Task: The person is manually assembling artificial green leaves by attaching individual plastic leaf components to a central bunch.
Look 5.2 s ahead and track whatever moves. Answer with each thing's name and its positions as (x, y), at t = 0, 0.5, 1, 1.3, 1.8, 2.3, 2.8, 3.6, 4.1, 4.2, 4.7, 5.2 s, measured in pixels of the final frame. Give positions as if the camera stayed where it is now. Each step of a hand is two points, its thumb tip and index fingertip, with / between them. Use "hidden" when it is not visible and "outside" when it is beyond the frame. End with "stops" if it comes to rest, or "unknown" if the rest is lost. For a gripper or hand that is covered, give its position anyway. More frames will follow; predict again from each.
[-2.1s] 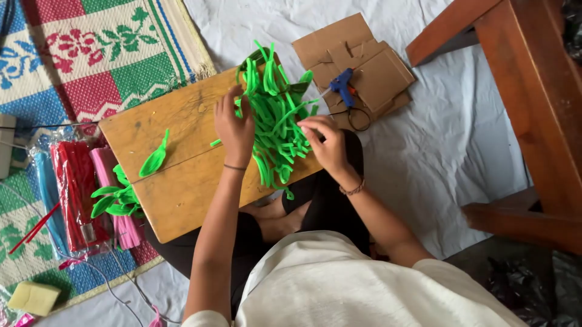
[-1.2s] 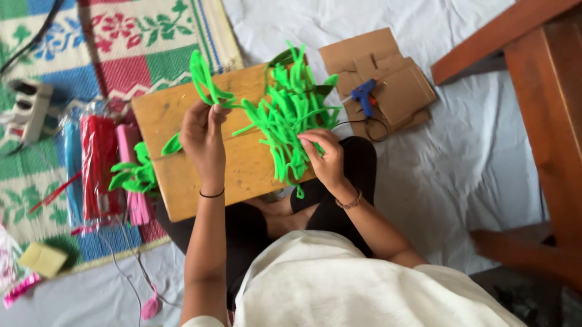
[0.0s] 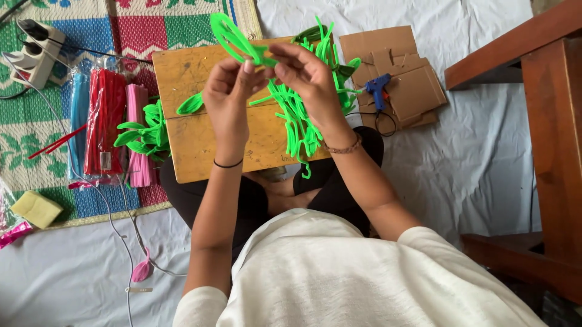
green pipe cleaner leaf bunch: (240, 44) (243, 51) (248, 63) (244, 68) (239, 68) (245, 79) (229, 67) (231, 77) (241, 76) (231, 72) (242, 59) (257, 57)
left hand: (250, 66)/(250, 63) (245, 60)/(235, 27) (249, 66)/(250, 59) (254, 75)/(249, 62) (260, 67)/(250, 65) (252, 86)/(251, 78) (237, 63)/(231, 65) (252, 75)/(238, 82) (249, 79)/(248, 68) (249, 71)/(241, 60) (264, 82)/(247, 52) (227, 77)/(227, 65)
right hand: (274, 71)/(270, 47) (278, 76)/(271, 68) (294, 65)/(289, 78) (302, 64)/(288, 60) (282, 72)/(287, 73) (282, 83)/(286, 80) (269, 103)/(270, 100) (288, 88)/(283, 85) (283, 107)/(278, 108) (274, 114)/(278, 104) (284, 85)/(288, 80) (321, 65)/(319, 60)

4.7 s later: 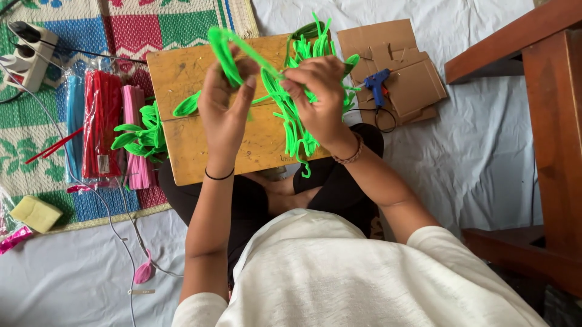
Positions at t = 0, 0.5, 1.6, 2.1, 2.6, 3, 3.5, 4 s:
green pipe cleaner leaf bunch: (233, 56) (248, 53) (248, 65) (254, 63) (251, 65) (260, 70) (264, 60) (270, 60)
left hand: (256, 79)/(238, 49) (218, 75)/(217, 63) (235, 71)/(234, 60) (249, 73)/(241, 55) (248, 77)/(239, 52) (262, 85)/(245, 64) (259, 72)/(249, 58) (249, 75)/(249, 60)
right hand: (277, 82)/(282, 76) (315, 60)/(313, 55) (309, 57)/(315, 40) (265, 83)/(265, 68) (273, 75)/(275, 64) (277, 45)/(273, 51) (288, 68)/(292, 54) (281, 68)/(277, 54)

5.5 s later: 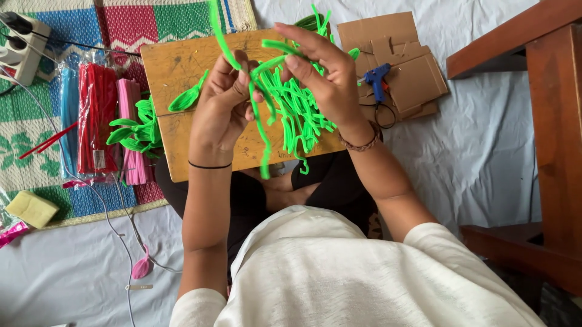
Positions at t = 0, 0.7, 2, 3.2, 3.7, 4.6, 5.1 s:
green pipe cleaner leaf bunch: (255, 74) (252, 76) (249, 69) (257, 71) (262, 85) (267, 76) (274, 84)
left hand: (246, 71)/(245, 61) (239, 72)/(229, 67) (259, 77)/(245, 75) (253, 73)/(251, 68) (252, 88)/(249, 83) (264, 75)/(250, 78) (268, 82)/(260, 77)
right hand: (285, 65)/(282, 30) (275, 88)/(271, 78) (270, 83)/(267, 69) (267, 74)/(265, 75) (271, 93)/(275, 88) (281, 86)/(282, 76) (277, 96)/(285, 80)

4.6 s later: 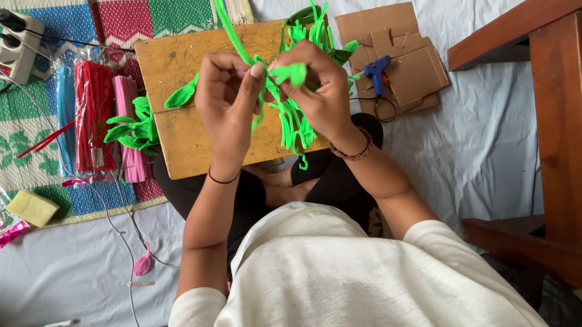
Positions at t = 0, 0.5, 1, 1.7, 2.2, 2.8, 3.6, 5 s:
green pipe cleaner leaf bunch: (264, 71) (270, 79) (283, 80) (275, 68) (272, 63) (280, 63) (266, 64) (268, 60)
left hand: (260, 70)/(245, 73) (264, 77)/(256, 71) (283, 80)/(270, 66) (270, 72)/(261, 74) (257, 63)/(259, 58) (280, 73)/(273, 60) (257, 67)/(252, 69) (259, 69)/(267, 56)
right hand: (278, 81)/(279, 71) (274, 91)/(281, 74) (285, 67)/(276, 72) (283, 76)/(285, 61) (288, 66)/(286, 57) (292, 60)/(293, 49) (287, 69)/(287, 60) (280, 64)/(279, 56)

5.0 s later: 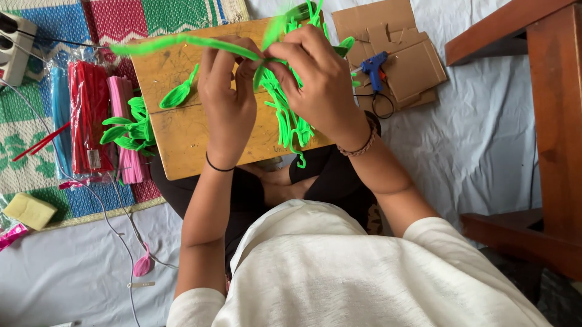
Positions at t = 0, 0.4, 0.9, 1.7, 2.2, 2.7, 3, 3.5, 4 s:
green pipe cleaner leaf bunch: (261, 58) (268, 52) (259, 48) (261, 56) (262, 48) (260, 47) (262, 46) (267, 57) (269, 63)
left hand: (252, 67)/(260, 53) (270, 55)/(257, 55) (257, 54)/(259, 57) (255, 64)/(258, 53) (260, 62)/(254, 46) (254, 58)/(255, 52) (252, 62)/(257, 54) (261, 67)/(263, 64) (260, 68)/(259, 74)
right hand: (273, 61)/(272, 53) (273, 53)/(280, 60) (268, 58)/(266, 49) (272, 55)/(268, 55) (272, 54)/(271, 54) (271, 54)/(270, 47) (278, 59)/(268, 41) (279, 59)/(272, 72) (280, 74)/(282, 60)

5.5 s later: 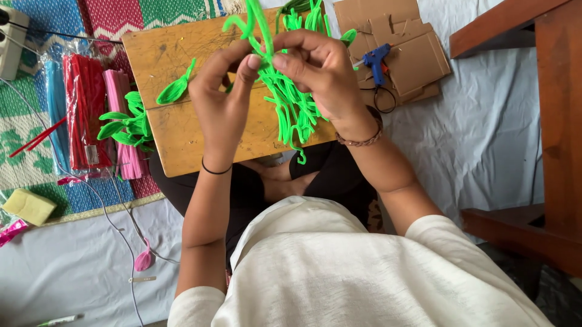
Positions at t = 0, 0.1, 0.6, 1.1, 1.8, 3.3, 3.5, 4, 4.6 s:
green pipe cleaner leaf bunch: (265, 55) (262, 47) (261, 49) (266, 47) (193, 34) (243, 58) (241, 56) stops
left hand: (261, 59)/(252, 45) (263, 61)/(255, 43) (266, 63)/(257, 53) (268, 63)/(275, 50) (198, 48)/(181, 29) (231, 41)/(222, 54) (238, 46)/(227, 63) (249, 53)/(239, 50) (227, 44)/(221, 28)
right hand: (280, 63)/(272, 45) (271, 66)/(270, 50) (276, 51)/(280, 43) (278, 43)/(273, 43) (296, 44)/(292, 46) (253, 62)/(256, 48) (248, 66)/(254, 63) (254, 69)/(260, 58) (255, 69)/(257, 59)

